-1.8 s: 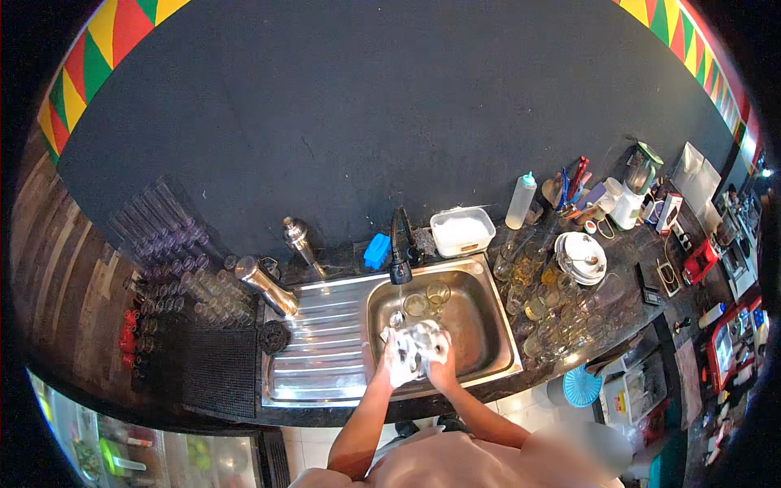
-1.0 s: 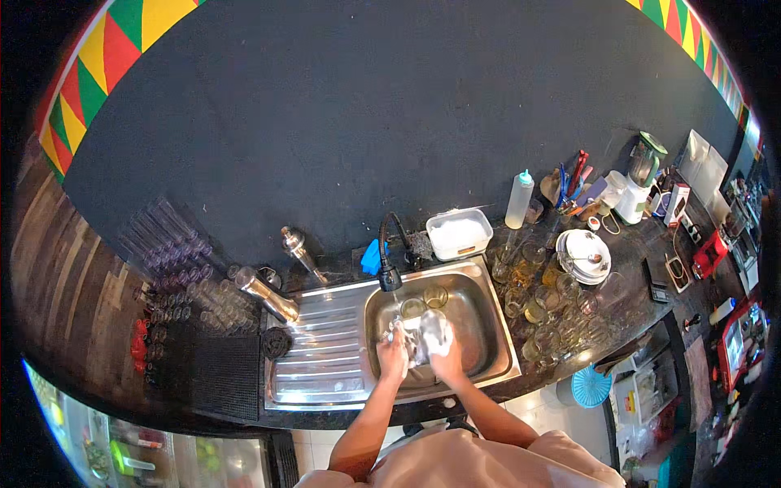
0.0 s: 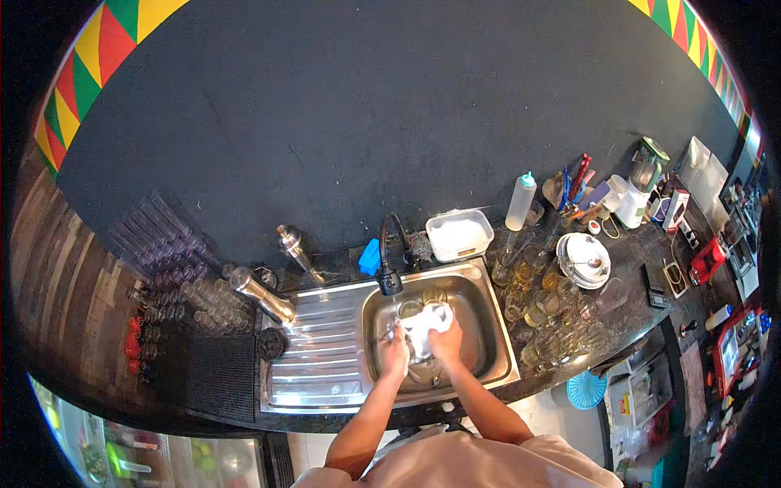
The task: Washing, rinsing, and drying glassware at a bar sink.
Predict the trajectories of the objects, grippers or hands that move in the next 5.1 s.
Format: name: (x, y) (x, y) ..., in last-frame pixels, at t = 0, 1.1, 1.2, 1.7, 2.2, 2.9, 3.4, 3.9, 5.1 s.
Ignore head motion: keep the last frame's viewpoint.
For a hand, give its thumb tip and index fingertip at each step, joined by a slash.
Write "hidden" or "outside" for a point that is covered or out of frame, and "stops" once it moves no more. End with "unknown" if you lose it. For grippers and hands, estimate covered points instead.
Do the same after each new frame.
clear glass mug: (416, 337) (393, 338) (402, 336) (393, 329) (402, 333) (400, 339) (408, 344) (414, 353) (431, 349)
soapy sponge: (436, 318) (426, 331) (422, 334) (401, 316) (432, 344) (427, 347) (431, 342) (444, 336) (457, 314)
left hand: (396, 323)/(403, 340) (388, 326)/(396, 320) (395, 326)/(405, 318) (387, 324)/(400, 312) (385, 316)/(390, 312) (373, 329)/(397, 319) (387, 335)/(407, 328) (397, 334)/(417, 331) (406, 336)/(427, 333)
right hand: (422, 333)/(430, 318) (421, 333)/(421, 321) (423, 332)/(424, 316) (405, 335)/(400, 313) (440, 324)/(427, 318) (418, 351)/(423, 327) (424, 346)/(428, 329) (439, 342)/(442, 327) (456, 326)/(458, 308)

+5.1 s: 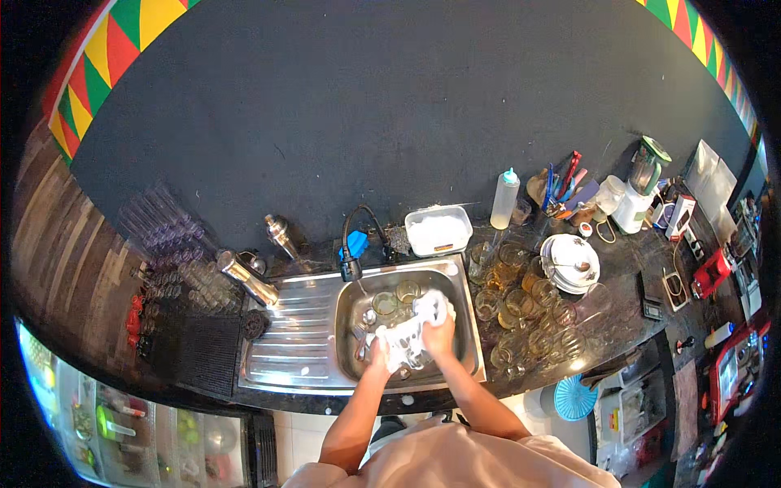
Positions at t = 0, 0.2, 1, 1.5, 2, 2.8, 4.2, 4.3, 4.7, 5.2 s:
clear glass mug: (405, 342) (404, 341) (406, 339) (403, 347) (399, 353) (398, 348) (377, 319) (377, 317) (373, 321) (374, 331)
soapy sponge: (431, 309) (435, 345) (432, 334) (432, 335) (425, 344) (434, 342) (415, 333) (410, 336) (401, 341) (393, 358)
left hand: (381, 326)/(403, 325) (379, 328)/(401, 323) (384, 326)/(401, 320) (377, 327)/(399, 319) (381, 328)/(391, 330) (386, 321)/(399, 323) (360, 305)/(377, 308) (362, 304)/(378, 306) (357, 305)/(374, 306) (354, 303)/(368, 305)
right hand: (429, 320)/(433, 303) (426, 347)/(435, 327) (423, 348)/(417, 332) (429, 324)/(423, 321) (419, 333)/(412, 326) (427, 347)/(427, 325) (403, 333)/(416, 322) (400, 335)/(411, 327) (394, 338)/(395, 329) (391, 355)/(389, 347)

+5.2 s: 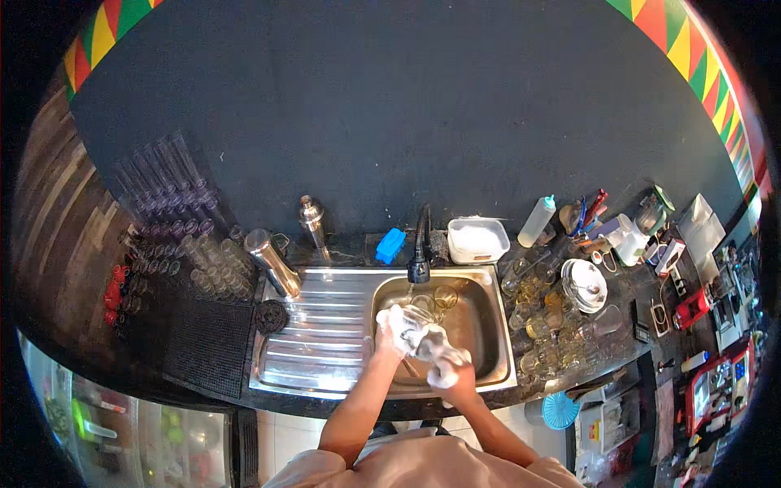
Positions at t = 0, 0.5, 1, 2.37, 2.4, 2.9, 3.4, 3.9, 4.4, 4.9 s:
clear glass mug: (419, 334) (428, 320) (430, 325) (441, 330) (440, 330) (415, 320) (409, 318) (407, 316) (416, 311) (415, 314)
soapy sponge: (444, 362) (435, 341) (454, 342) (478, 350) (473, 347) (430, 341) (433, 352) (432, 338) (442, 329) (435, 330)
left hand: (399, 305)/(413, 307) (417, 309)/(427, 308) (410, 301)/(430, 305) (434, 305)/(441, 309) (432, 305)/(438, 310) (426, 312)/(433, 311) (401, 313)/(410, 304) (409, 309)/(418, 301) (409, 303)/(417, 300) (409, 311)/(416, 304)
right hand: (441, 360)/(441, 352) (432, 342)/(427, 334) (442, 342)/(439, 336) (466, 348)/(464, 339) (463, 349)/(460, 340) (435, 336)/(430, 324) (431, 335)/(420, 330) (424, 331)/(418, 327) (434, 350)/(433, 337) (419, 337)/(414, 329)

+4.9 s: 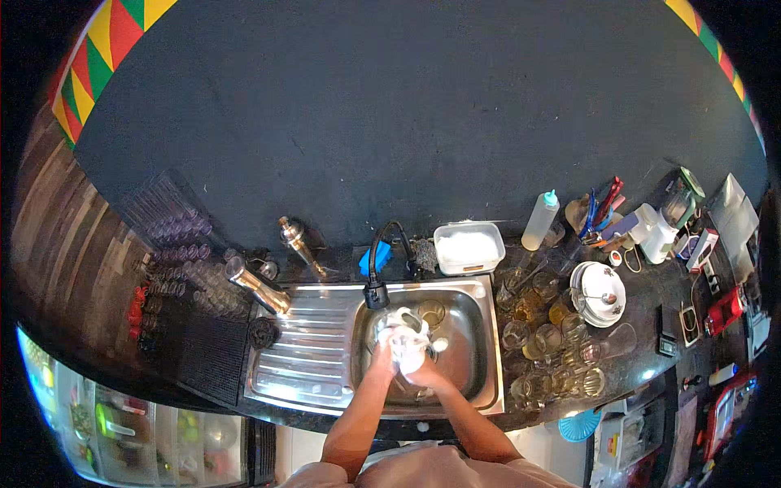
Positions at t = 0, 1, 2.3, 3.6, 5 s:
clear glass mug: (400, 332) (378, 353) (381, 359) (375, 362) (406, 353)
soapy sponge: (412, 351) (444, 257) (443, 249) stops
left hand: (392, 329)/(402, 321) (367, 343)/(378, 332) (373, 350)/(385, 343) (377, 363)/(375, 349) (393, 320)/(403, 325)
right hand: (399, 357)/(395, 348) (440, 270)/(444, 253) (418, 281)/(422, 276) (381, 334)/(383, 333) (422, 334)/(422, 349)

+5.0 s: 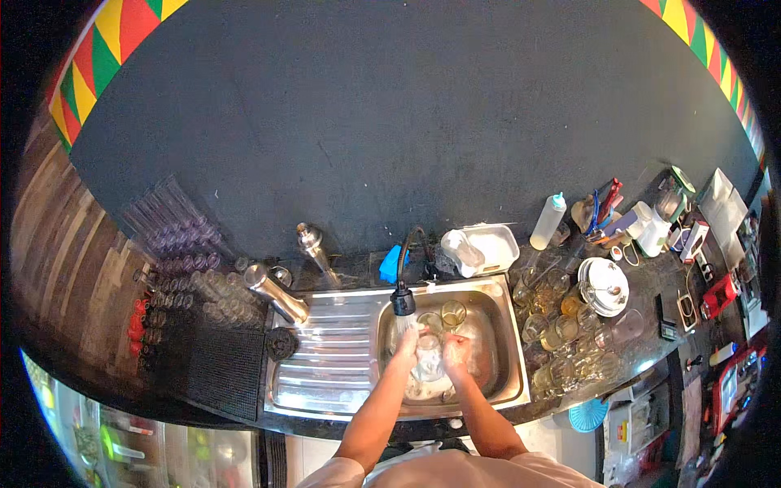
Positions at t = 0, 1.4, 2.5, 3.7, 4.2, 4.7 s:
clear glass mug: (428, 355) (426, 345) (424, 336) (413, 346) (406, 340) (409, 340)
left hand: (412, 324)/(422, 329) (412, 324)/(417, 324) (421, 345)/(412, 332) (388, 329)/(408, 326) (415, 355)/(397, 323) (416, 361)/(401, 331)
right hand: (445, 335)/(446, 350) (440, 317)/(439, 322) (445, 315)/(442, 323) (431, 326)/(431, 332) (428, 334)/(429, 342) (424, 351)/(431, 347)

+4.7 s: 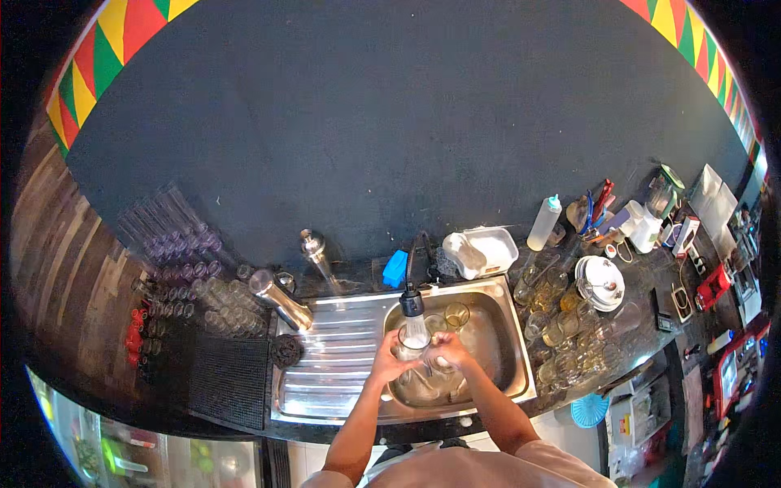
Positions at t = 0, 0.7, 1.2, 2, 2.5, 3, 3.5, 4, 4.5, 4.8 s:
clear glass mug: (414, 342) (422, 344) (426, 347) (432, 351) (422, 337) (423, 340) (420, 340) (425, 353) (421, 355) (425, 341)
left hand: (422, 362)/(405, 333) (436, 360)/(421, 327) (440, 356)/(424, 331) (445, 362)/(431, 339) (431, 343)/(423, 325) (434, 359)/(426, 335) (428, 356)/(422, 336) (423, 352)/(429, 350) (431, 356)/(430, 353) (441, 358)/(420, 334)
right hand: (428, 352)/(435, 348) (416, 312)/(418, 297) (416, 313)/(417, 299) (424, 313)/(422, 299) (420, 305)/(420, 292) (420, 302)/(422, 286) (418, 307)/(420, 290) (420, 310)/(422, 294) (416, 310)/(416, 295) (417, 310)/(417, 300)

